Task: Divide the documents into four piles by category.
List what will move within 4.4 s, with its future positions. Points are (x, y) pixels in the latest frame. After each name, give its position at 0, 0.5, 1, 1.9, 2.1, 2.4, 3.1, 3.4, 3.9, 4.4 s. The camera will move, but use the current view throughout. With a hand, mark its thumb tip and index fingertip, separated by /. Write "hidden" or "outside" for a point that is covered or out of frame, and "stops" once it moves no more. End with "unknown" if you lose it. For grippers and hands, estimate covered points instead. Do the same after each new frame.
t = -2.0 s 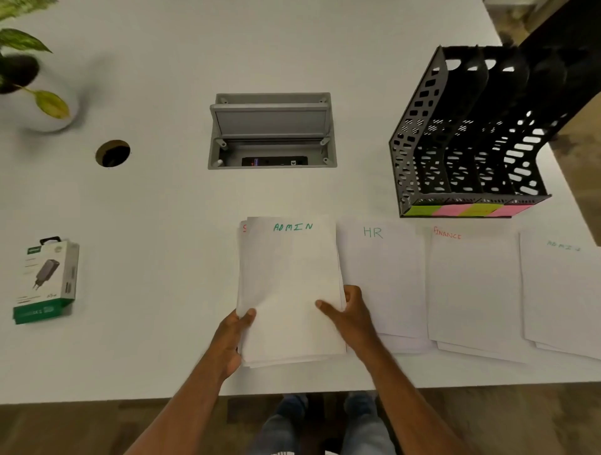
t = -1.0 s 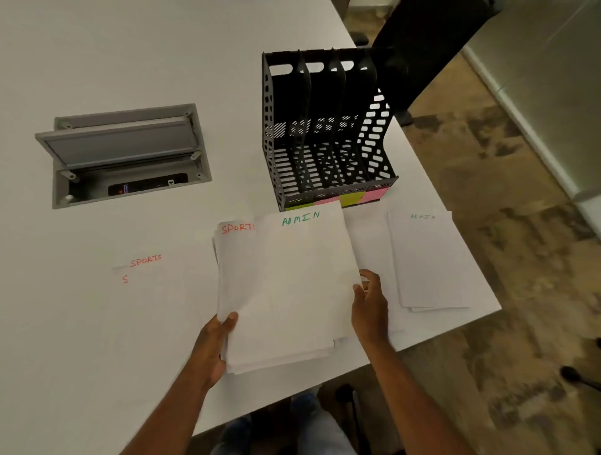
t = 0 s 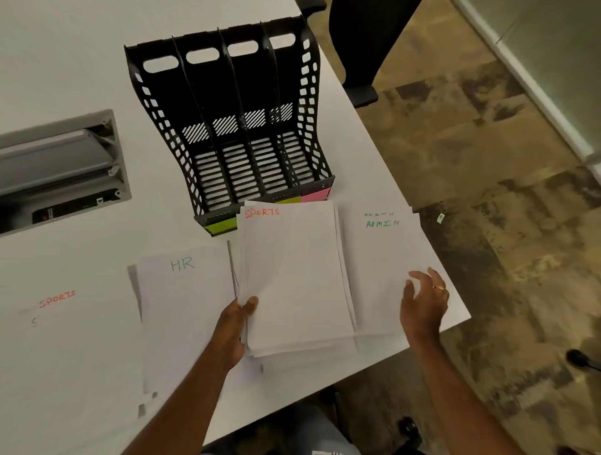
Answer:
stack of mixed documents: (295, 279) (258, 290) (149, 331) outside (28, 360) (83, 344) (181, 323) (188, 325) (177, 329) (87, 342)
ADMIN sheet: (387, 272) (400, 270) stops
SPORTS sheet: (293, 277) (266, 283) (183, 305) (92, 347) stops
FINANCE sheet: hidden hidden hidden (26, 351) (62, 345) (114, 329) (298, 283) (301, 296) (315, 276) (315, 276)
HR sheet: hidden hidden hidden hidden hidden hidden (200, 313) (204, 316) (199, 317) (226, 272)
left hand: (256, 300)/(258, 295) (219, 317)/(224, 311) (105, 368)/(119, 357) outside outside (32, 380)/(59, 367) (139, 354)/(148, 345) (138, 361)/(148, 352) (129, 363)/(142, 351) (33, 388)/(48, 376)
right hand: (409, 284)/(407, 276) (291, 301)/(308, 293) (212, 317)/(211, 323) (126, 366)/(121, 352) (123, 345)/(123, 345) (127, 343)/(141, 344) (330, 310)/(334, 298) (332, 313)/(338, 300) (214, 338)/(231, 345) (231, 314)/(230, 324)

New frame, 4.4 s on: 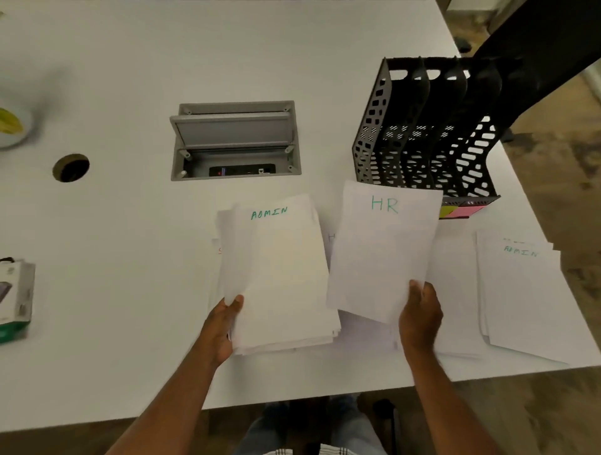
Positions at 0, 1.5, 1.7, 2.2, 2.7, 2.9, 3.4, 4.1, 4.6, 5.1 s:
stack of mixed documents: (279, 276) (368, 289) (395, 282) (412, 280) (407, 275) (375, 278) (298, 276) (320, 283) (274, 290) (210, 279)
HR sheet: (385, 253) (336, 280) stops
ADMIN sheet: (282, 272) (390, 275) (471, 270) (511, 298) (521, 298) stops
FINANCE sheet: hidden hidden (367, 283) (378, 283) (377, 279) (362, 277) (399, 269) (433, 288) stops
SPORTS sheet: hidden hidden hidden hidden hidden hidden (296, 276) (318, 283) (336, 260) (296, 265)
ADMIN sheet: hidden hidden hidden hidden hidden hidden hidden hidden (267, 287) (215, 276)
left hand: (243, 297)/(245, 292) (338, 294)/(337, 290) (367, 289)/(361, 285) (377, 289)/(372, 285) (366, 288)/(362, 285) (339, 292)/(337, 287) (260, 296)/(262, 289) (284, 304)/(284, 300) (242, 304)/(243, 301) (175, 309)/(173, 307)
right hand: (418, 284)/(407, 294) (459, 305)/(452, 299) (544, 306)/(549, 299) (546, 315)/(562, 306) (448, 289)/(452, 303) (432, 284)/(431, 304) (445, 288)/(448, 285) (351, 292)/(363, 289) (369, 281)/(359, 284) (302, 288)/(302, 289)

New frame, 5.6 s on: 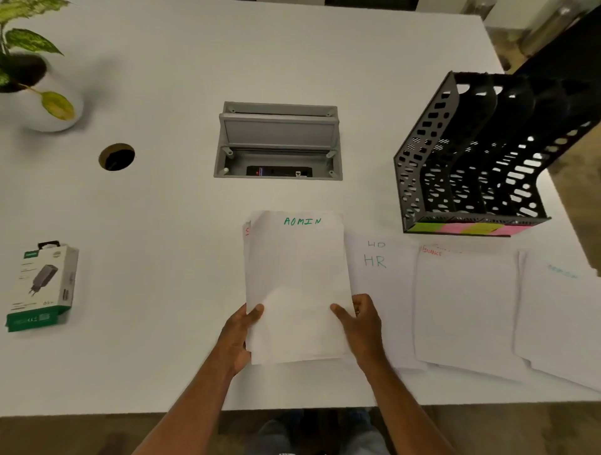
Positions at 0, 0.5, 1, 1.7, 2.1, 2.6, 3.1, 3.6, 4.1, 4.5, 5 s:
stack of mixed documents: (298, 286) (363, 289) (433, 292) (467, 292) (463, 294) (431, 302) (354, 303) (336, 309) (281, 308) (251, 291) (294, 301)
SPORTS sheet: (301, 280) (274, 288) (274, 288) (274, 288) (274, 288) (274, 288) (274, 288) hidden hidden hidden hidden
ADMIN sheet: (300, 285) (354, 285) (410, 288) (562, 312) (561, 330) stops
FINANCE sheet: hidden hidden hidden (434, 289) (431, 292) (428, 294) (458, 307) (474, 311) stops
SPORTS sheet: hidden hidden hidden hidden hidden hidden (328, 300) (322, 304) (353, 283) (320, 283) (292, 289)
ADMIN sheet: hidden hidden hidden hidden hidden hidden hidden hidden (278, 304) (255, 285) (293, 298)
left hand: (263, 308)/(265, 301) (333, 305)/(333, 300) (400, 309)/(396, 302) (439, 305)/(433, 296) (433, 306)/(426, 301) (401, 310)/(394, 306) (321, 316)/(320, 312) (300, 325)/(300, 322) (250, 320)/(253, 318) (228, 313)/(230, 310) (257, 315)/(259, 315)
right hand: (334, 302)/(346, 306) (427, 311)/(427, 302) (483, 312)/(485, 320) outside (567, 318)/(567, 318) (496, 309)/(491, 321) (511, 338)/(520, 328) (368, 320)/(376, 318) (390, 309)/(381, 317) (351, 305)/(350, 303) (329, 315)/(339, 323)

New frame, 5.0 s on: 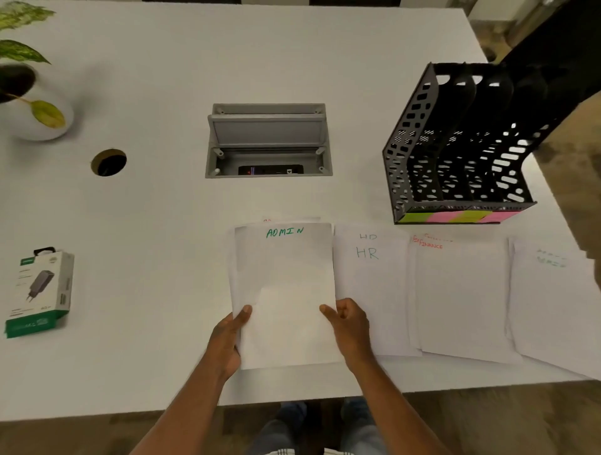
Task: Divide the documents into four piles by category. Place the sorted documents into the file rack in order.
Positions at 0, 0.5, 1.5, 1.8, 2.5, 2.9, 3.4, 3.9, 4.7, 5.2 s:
stack of mixed documents: (286, 295) (344, 288) (452, 283) (404, 280) hidden hidden hidden hidden hidden hidden
SPORTS sheet: (288, 286) (262, 292) (262, 292) (262, 292) hidden hidden hidden hidden hidden hidden
ADMIN sheet: (287, 293) (411, 282) (553, 314) stops
pile of SPORTS documents: (258, 287) (258, 287) (258, 287) (258, 287) (286, 292) (289, 287) (286, 243) (305, 253) (296, 255) (317, 233)
left hand: (251, 309)/(254, 310) (325, 299)/(328, 299) (425, 293)/(423, 291) (381, 291)/(378, 289) (263, 282)/(240, 280) (269, 283)/(267, 282) (252, 258)/(255, 248) (275, 259)/(271, 241) (269, 262)/(270, 248) (312, 226)/(308, 218)
right hand: (322, 306)/(331, 314) (485, 311)/(478, 303) (545, 306)/(548, 298) (437, 301)/(441, 277) (310, 319)/(312, 296) (303, 321)/(305, 299) (306, 251)/(317, 232) (325, 264)/(335, 249) (328, 260)/(329, 245) (366, 250)/(365, 239)

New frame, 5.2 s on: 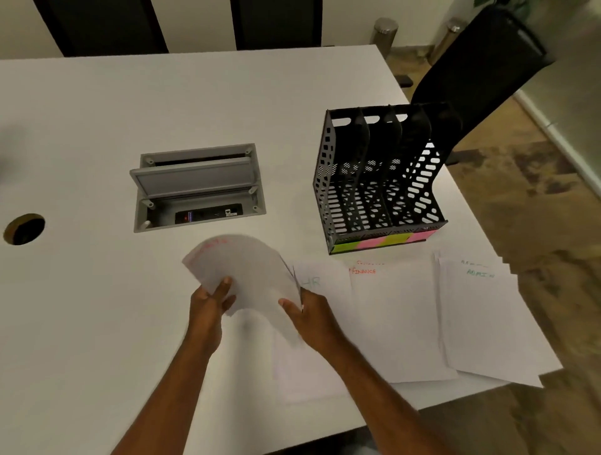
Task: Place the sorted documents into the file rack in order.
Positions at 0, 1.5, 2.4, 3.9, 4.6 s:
pile of SPORTS documents: (246, 280) (370, 187) stops
pile of HR documents: (315, 347) (315, 347) (318, 331) (297, 300) (371, 199)
left hand: (229, 281)/(226, 272) (339, 232)/(335, 230) (297, 333)/(293, 330) (273, 306)/(270, 292) (296, 244)/(301, 239)
right hand: (282, 299)/(284, 285) (381, 210)/(385, 190) (339, 364)/(339, 340) (329, 317)/(330, 302) (404, 233)/(395, 231)

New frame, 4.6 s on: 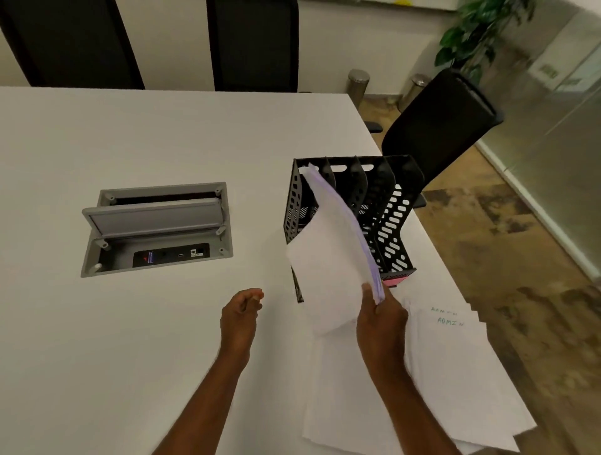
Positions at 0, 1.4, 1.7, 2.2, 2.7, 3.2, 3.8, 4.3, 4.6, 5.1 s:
pile of HR documents: (333, 253) (296, 202) (307, 223) (310, 237) stops
pile of FINANCE documents: (347, 389) (347, 389) (347, 389) (347, 389) (355, 379) (360, 378) (366, 372) (338, 372) (332, 381) (357, 362)
left hand: (256, 298)/(262, 292) (294, 283)/(293, 278) (292, 284)/(291, 280) (310, 358)/(304, 354) (326, 372)/(323, 363) (339, 370)/(333, 368) (346, 361)/(341, 360) (319, 361)/(316, 359) (321, 368)/(314, 359) (333, 363)/(332, 346)
right hand: (366, 292)/(357, 290) (318, 253)/(323, 231) (309, 265)/(319, 244) (359, 391)/(372, 372) (356, 409)/(367, 383) (366, 408)/(373, 383) (380, 403)/(381, 381) (378, 364)/(385, 355) (352, 378)/(354, 366) (384, 388)/(385, 372)

